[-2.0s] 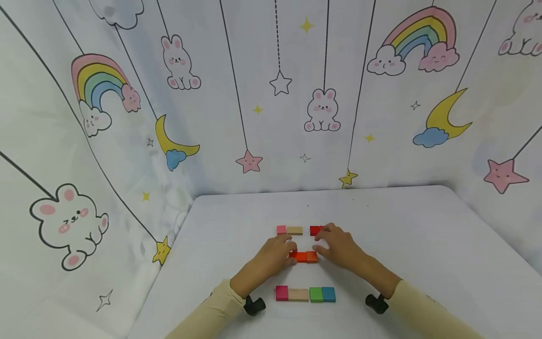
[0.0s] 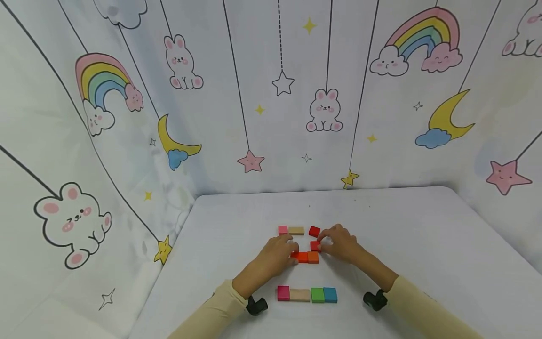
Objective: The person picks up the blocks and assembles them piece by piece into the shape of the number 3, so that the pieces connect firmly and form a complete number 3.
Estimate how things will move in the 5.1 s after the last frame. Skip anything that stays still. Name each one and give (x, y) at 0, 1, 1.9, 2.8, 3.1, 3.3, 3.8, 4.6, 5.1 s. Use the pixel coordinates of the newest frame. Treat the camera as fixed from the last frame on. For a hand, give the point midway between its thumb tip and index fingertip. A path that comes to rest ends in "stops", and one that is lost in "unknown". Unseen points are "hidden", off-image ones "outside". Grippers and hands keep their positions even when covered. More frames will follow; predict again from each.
right hand: (321, 247) (322, 241) (317, 231) (316, 237) (316, 237) (316, 238) (313, 230) (301, 232) (301, 234)

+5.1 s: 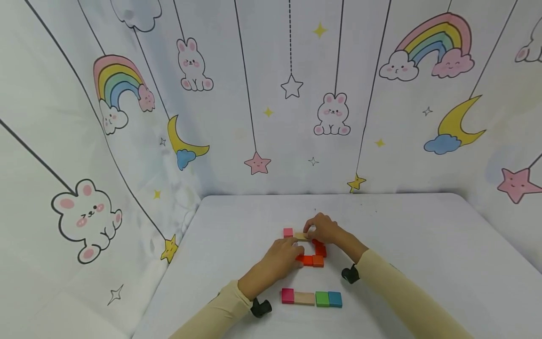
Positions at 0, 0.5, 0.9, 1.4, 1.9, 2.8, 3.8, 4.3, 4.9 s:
right hand: (307, 237) (308, 238) (308, 236) (295, 234) (291, 235) (293, 237) (295, 236) (314, 239) (340, 302)

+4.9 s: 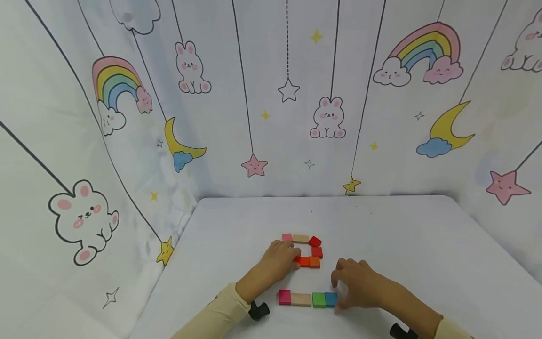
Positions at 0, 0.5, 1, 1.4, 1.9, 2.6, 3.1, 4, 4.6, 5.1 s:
blue square block: (331, 299) (331, 298) (325, 280) (320, 274) stops
green square block: (318, 299) (318, 299) (318, 299) (318, 299) (318, 299) (318, 299) (321, 298) (323, 294) (323, 288) (323, 286)
right hand: (336, 302) (337, 304) (331, 287) (326, 280) (325, 278) (326, 290) (326, 308) (328, 299) stops

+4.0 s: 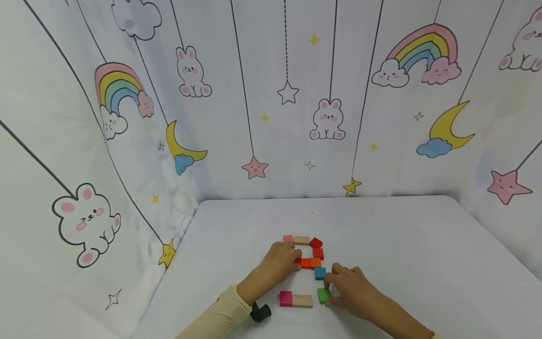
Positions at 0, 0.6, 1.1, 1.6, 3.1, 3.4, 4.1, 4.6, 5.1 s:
plain wooden rectangular block: (302, 300) (302, 300) (302, 300) (302, 300) (302, 292) (304, 288) stops
right hand: (329, 300) (329, 298) (329, 297) (329, 295) (311, 300) (312, 296) (315, 296) stops

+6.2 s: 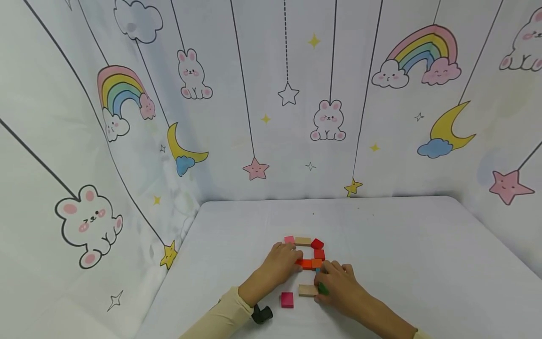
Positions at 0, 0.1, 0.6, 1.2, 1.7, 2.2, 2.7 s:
magenta square block: (287, 299) (287, 299) (287, 299) (288, 292) (289, 291) stops
right hand: (318, 299) (316, 298) (292, 305) (294, 300) stops

